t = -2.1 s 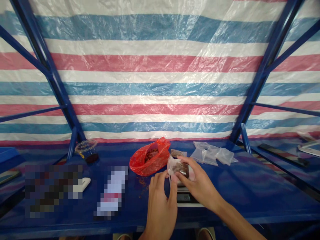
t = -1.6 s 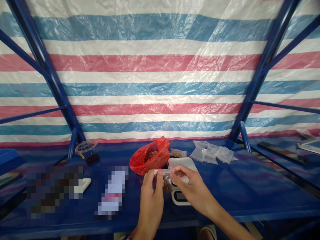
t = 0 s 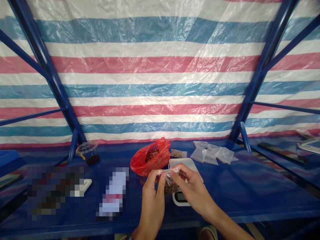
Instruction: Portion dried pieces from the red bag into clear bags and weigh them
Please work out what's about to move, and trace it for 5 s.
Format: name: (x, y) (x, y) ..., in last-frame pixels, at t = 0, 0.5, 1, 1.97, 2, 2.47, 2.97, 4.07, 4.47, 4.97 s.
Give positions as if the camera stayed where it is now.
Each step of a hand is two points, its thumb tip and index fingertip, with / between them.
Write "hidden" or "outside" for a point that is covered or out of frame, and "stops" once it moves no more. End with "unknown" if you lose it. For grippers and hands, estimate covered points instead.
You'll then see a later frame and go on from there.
small clear zip bag: (170, 182) (170, 181) (171, 181) hidden hidden hidden hidden (178, 153) stops
small clear zip bag: hidden hidden hidden hidden hidden hidden hidden hidden (179, 178) (168, 181)
left hand: (166, 174)/(168, 175) (167, 174)/(170, 175) (166, 176)/(166, 180) (150, 164)/(153, 160) (149, 163)/(152, 160) (137, 153)/(138, 153) (140, 172)/(144, 159) (172, 186)/(180, 185) (175, 181)/(175, 157) (173, 185)/(173, 170)
right hand: (171, 170)/(171, 177) (171, 170)/(170, 176) (169, 175)/(168, 181) (169, 146)/(164, 147) (163, 148)/(159, 149) (162, 155)/(155, 141) unknown

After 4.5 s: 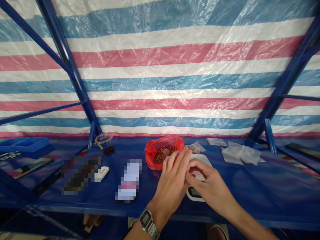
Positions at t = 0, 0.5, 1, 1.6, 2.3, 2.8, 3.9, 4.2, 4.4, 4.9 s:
small clear zip bag: (195, 173) (183, 174) (182, 176) (170, 167) (172, 173) (166, 171) (166, 173) (164, 173) (161, 167) (165, 165)
small clear scoop cup: (166, 152) (166, 152) (166, 152) (166, 152) (164, 152) (163, 151) (159, 157) (160, 155) (163, 153) (166, 157)
left hand: (191, 175)/(191, 152) (188, 179)/(188, 165) (191, 183)/(187, 169) (178, 169)/(176, 164) (173, 174)/(171, 171) (169, 172)/(166, 170) (169, 176)/(168, 169) (168, 173)/(167, 170) (166, 167)/(163, 162) (170, 168)/(164, 157)
right hand: (184, 169)/(186, 171) (188, 172)/(182, 169) (186, 175)/(186, 174) (185, 156)/(181, 156) (171, 145)/(169, 146) (168, 153)/(163, 152) (164, 160)/(159, 160) (166, 158)/(157, 158) (167, 156)/(161, 153) (171, 160)/(159, 159)

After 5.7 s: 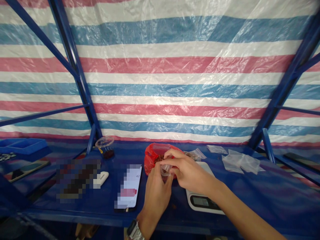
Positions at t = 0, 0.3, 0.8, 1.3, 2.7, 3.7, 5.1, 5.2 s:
small clear zip bag: (166, 172) (166, 174) (160, 176) (158, 174) (161, 171) (161, 168) (155, 167) (155, 167)
small clear scoop cup: (166, 165) (166, 166) (169, 159) (160, 162) (163, 165) (164, 161) (166, 162) (165, 164)
left hand: (169, 172)/(168, 168) (172, 174)/(168, 167) (159, 174)/(154, 163) (159, 173)/(156, 164) (165, 172)/(157, 157) (164, 169)/(160, 160) (157, 166)/(154, 169) (158, 166)/(155, 169)
right hand: (174, 171)/(159, 171) (172, 175)/(162, 178) (173, 159)/(165, 156) (162, 161)/(159, 161) (165, 175)/(157, 173) (170, 166)/(157, 165) (171, 163)/(162, 162) (168, 166)/(162, 166)

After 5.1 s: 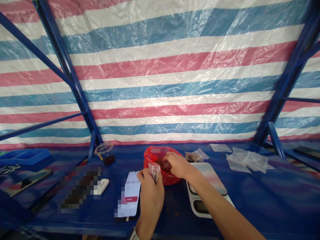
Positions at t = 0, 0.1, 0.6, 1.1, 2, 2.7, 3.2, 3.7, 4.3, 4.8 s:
small clear zip bag: (154, 172) (155, 172) (149, 172) (151, 171) (157, 175) (159, 175) (153, 172) (169, 167) (204, 178) (204, 178)
small clear scoop cup: (166, 165) (165, 168) (162, 172) (165, 166) (160, 165) (160, 166) (165, 157) (167, 159) (169, 163) (169, 163)
left hand: (156, 171)/(154, 174) (158, 170)/(155, 174) (154, 176)/(151, 174) (156, 172)/(153, 171) (158, 173)/(158, 170) (160, 172)/(158, 168) (155, 171)/(151, 166) (178, 177)/(164, 159) (179, 178)/(175, 163) (183, 186)/(190, 190)
right hand: (171, 166)/(163, 165) (169, 169)/(163, 170) (168, 173)/(161, 174) (171, 169)/(161, 166) (165, 166)/(160, 172) (166, 165)/(155, 171) (164, 162)/(157, 155) (176, 158)/(175, 162) (207, 165)/(203, 165) (209, 153)/(207, 156)

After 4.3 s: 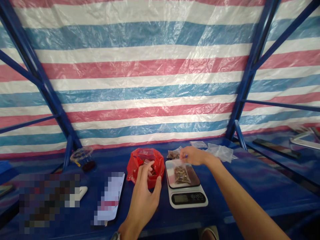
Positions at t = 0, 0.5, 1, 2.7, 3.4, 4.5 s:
small clear zip bag: (181, 173) (181, 173) (181, 173) (151, 169) (153, 164) (179, 177)
left hand: (157, 176)/(154, 162) (161, 183)/(167, 186) (157, 173)/(164, 172) (151, 164)/(155, 168) unknown
right hand: (185, 161)/(182, 162) (185, 150)/(184, 153) (184, 154)/(183, 156) (147, 158)/(144, 153) (153, 155)/(151, 150) (193, 164)/(189, 162)

